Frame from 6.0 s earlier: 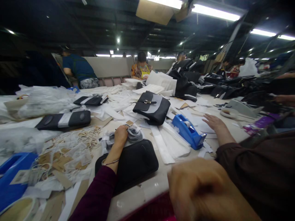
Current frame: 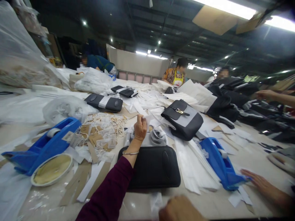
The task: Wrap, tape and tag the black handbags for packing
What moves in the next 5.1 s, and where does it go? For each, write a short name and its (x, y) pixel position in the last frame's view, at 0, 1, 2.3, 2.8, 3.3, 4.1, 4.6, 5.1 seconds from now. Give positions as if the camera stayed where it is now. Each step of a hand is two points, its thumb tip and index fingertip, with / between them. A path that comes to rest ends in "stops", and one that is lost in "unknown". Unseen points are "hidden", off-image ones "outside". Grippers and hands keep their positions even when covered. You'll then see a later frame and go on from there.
white wrapping paper strip: hidden (148, 152) (147, 162) (149, 171) (150, 184) (148, 182) (147, 170) (148, 170)
left hand: (144, 119)/(145, 118) (148, 129)/(149, 131) (142, 165)/(152, 159) (146, 169)/(153, 162) (148, 177)/(154, 169) (146, 177)/(151, 169) (141, 168)/(147, 154) (145, 170)/(151, 160)

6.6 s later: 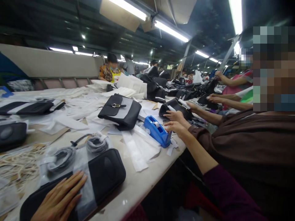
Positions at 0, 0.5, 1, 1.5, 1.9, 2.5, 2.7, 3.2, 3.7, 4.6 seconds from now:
white wrapping paper strip: (84, 187) (83, 191) (81, 200) (80, 200) (80, 198) (82, 193) (83, 191) (85, 190) (84, 193) (78, 199)
piece of clear tape: hidden (173, 142) (75, 168) (72, 170) (77, 167) hidden hidden hidden hidden hidden
piece of clear tape: hidden hidden hidden hidden hidden hidden hidden (165, 127) (140, 140) (70, 175)
left hand: (76, 197)/(85, 180) (78, 197)/(86, 180) (76, 201)/(86, 183) (76, 200)/(84, 183) (77, 199)/(86, 181) (79, 197)/(86, 180) (80, 198)/(87, 180) (79, 197)/(87, 180) (79, 198)/(86, 181) (75, 200)/(81, 184)
right hand: (165, 124)/(166, 123) (175, 143)/(176, 146) (85, 173)/(90, 173) (72, 170)/(79, 169) (80, 166)/(81, 164) (136, 121)/(133, 121) (165, 123)/(165, 125) (167, 130)/(167, 127) unknown

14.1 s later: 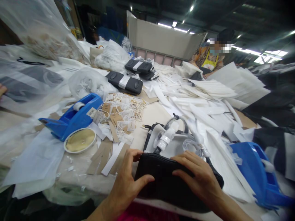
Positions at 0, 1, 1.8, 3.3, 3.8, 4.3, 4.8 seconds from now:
black handbag with gold buckle: (173, 172) (163, 173) (163, 178) (162, 178) (164, 180) stops
left hand: (151, 175)/(143, 155) (149, 187)/(147, 170) (142, 167)/(143, 153) (148, 166)/(148, 164) (149, 167)/(153, 162) (149, 162)/(150, 164) (147, 163)/(151, 164)
right hand: (175, 169)/(172, 163) (156, 170)/(151, 152) (155, 173)/(137, 163) (150, 176)/(144, 162) (153, 182)/(148, 175) (151, 187)/(146, 181) (147, 187)/(144, 182)

